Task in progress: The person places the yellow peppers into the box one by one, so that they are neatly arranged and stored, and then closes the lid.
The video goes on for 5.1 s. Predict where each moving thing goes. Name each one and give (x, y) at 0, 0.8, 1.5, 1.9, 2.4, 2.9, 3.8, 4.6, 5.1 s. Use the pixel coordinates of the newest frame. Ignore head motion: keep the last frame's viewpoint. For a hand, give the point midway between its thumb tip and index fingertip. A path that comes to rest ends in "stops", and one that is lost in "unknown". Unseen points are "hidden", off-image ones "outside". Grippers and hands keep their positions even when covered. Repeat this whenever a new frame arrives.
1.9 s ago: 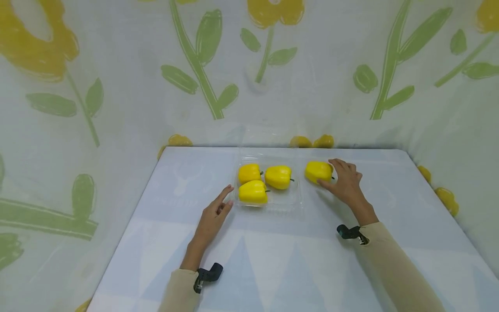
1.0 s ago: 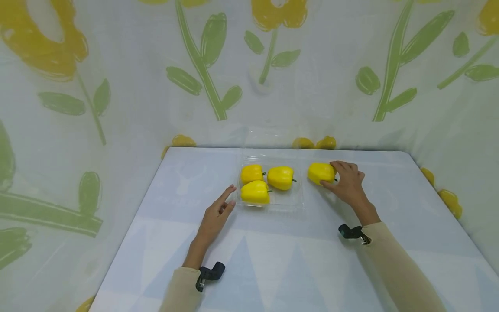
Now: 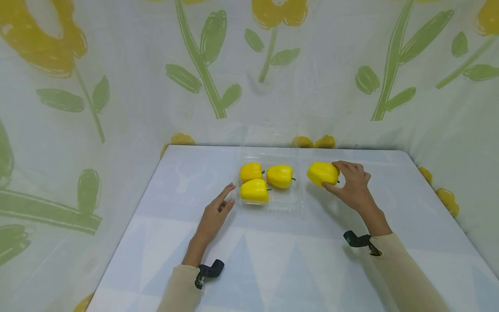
yellow bell pepper: (323, 174) (313, 177) (297, 182) (290, 184) (286, 189) (286, 190) (283, 191) stops
right hand: (327, 175) (317, 179) (300, 184) (293, 186) (290, 191) stops

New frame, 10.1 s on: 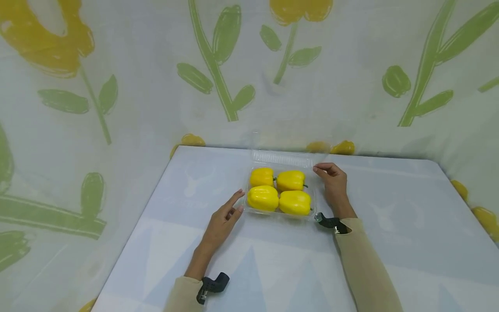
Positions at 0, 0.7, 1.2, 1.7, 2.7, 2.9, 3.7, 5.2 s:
right hand: (314, 166) (316, 168) (320, 166) (317, 168) (317, 176) (319, 183) (320, 199) (315, 219)

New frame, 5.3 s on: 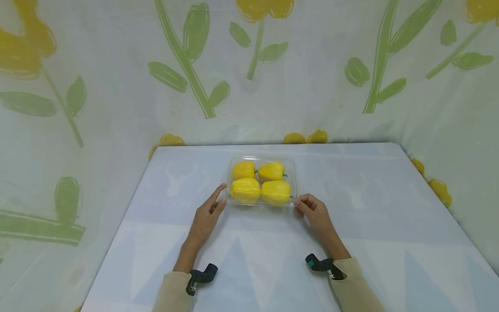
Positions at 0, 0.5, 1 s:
right hand: (294, 203) (296, 193) (295, 194)

